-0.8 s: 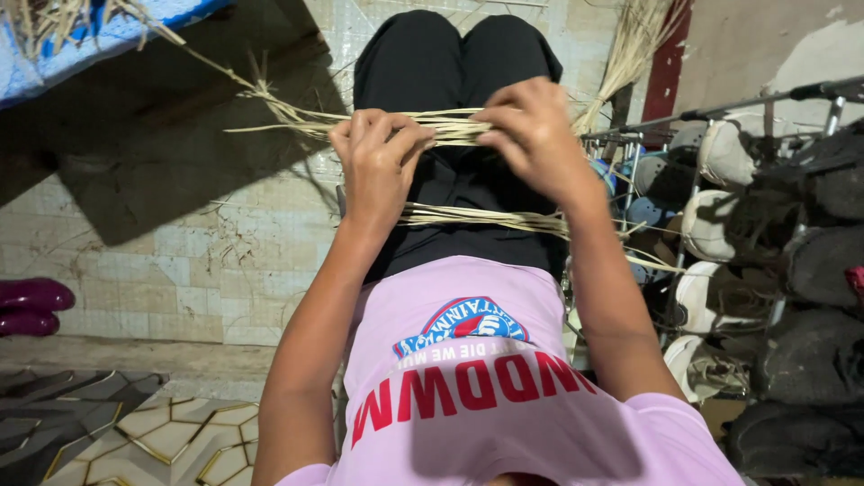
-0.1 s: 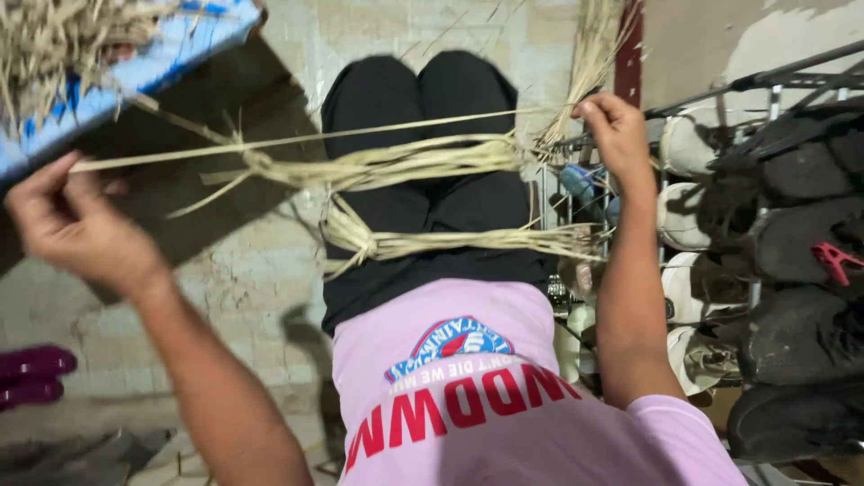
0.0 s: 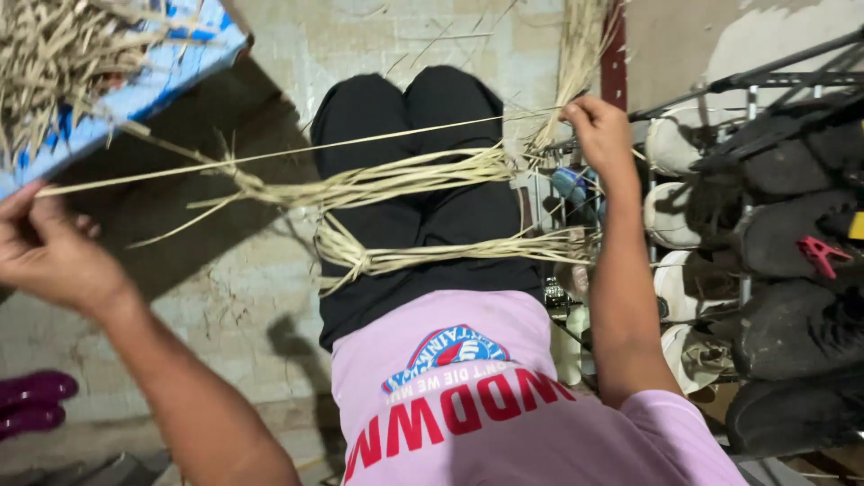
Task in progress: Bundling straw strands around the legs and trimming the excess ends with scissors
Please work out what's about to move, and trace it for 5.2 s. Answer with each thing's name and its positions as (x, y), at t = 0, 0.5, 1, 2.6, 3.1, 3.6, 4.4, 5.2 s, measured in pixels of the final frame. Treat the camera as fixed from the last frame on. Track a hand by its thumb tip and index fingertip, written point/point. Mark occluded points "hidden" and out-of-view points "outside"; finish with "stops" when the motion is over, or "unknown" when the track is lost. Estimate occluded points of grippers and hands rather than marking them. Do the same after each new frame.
loose bundle of straw strands: (405, 177) (405, 177) (405, 177) (432, 162) (340, 211) (366, 189) (389, 181) (398, 183)
long straw strand: (311, 149) (398, 108) hidden hidden hidden hidden hidden hidden
left hand: (38, 198)/(33, 189) outside (109, 82)/(96, 67) unknown
right hand: (571, 110)/(567, 115) (726, 26)/(721, 36) (572, 55)/(586, 9) (342, 176)/(343, 171) (346, 196)/(319, 180) outside (453, 153)/(456, 154) (538, 106)/(541, 106)

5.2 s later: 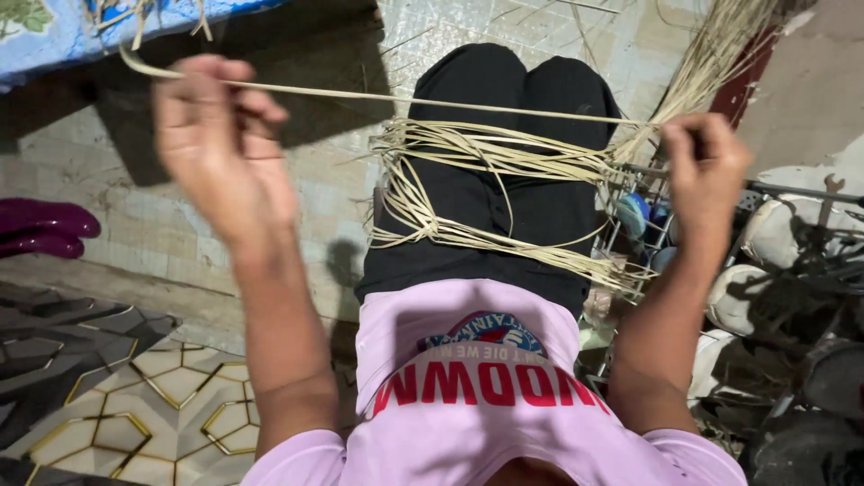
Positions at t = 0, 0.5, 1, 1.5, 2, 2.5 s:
loose bundle of straw strands: (497, 149) (497, 149) (497, 149) (519, 173) (509, 162) (509, 162)
long straw strand: (432, 103) (419, 123) (423, 196) hidden hidden hidden
long straw strand: hidden hidden hidden hidden (515, 106) (414, 59)
left hand: (205, 80)/(206, 66) outside outside (498, 165)/(502, 170) (427, 123)/(430, 124) (133, 61)/(139, 49)
right hand: (668, 129)/(671, 130) (843, 132)/(850, 134) outside (544, 158)/(548, 160) (597, 90)/(602, 92) (702, 64)/(703, 72)

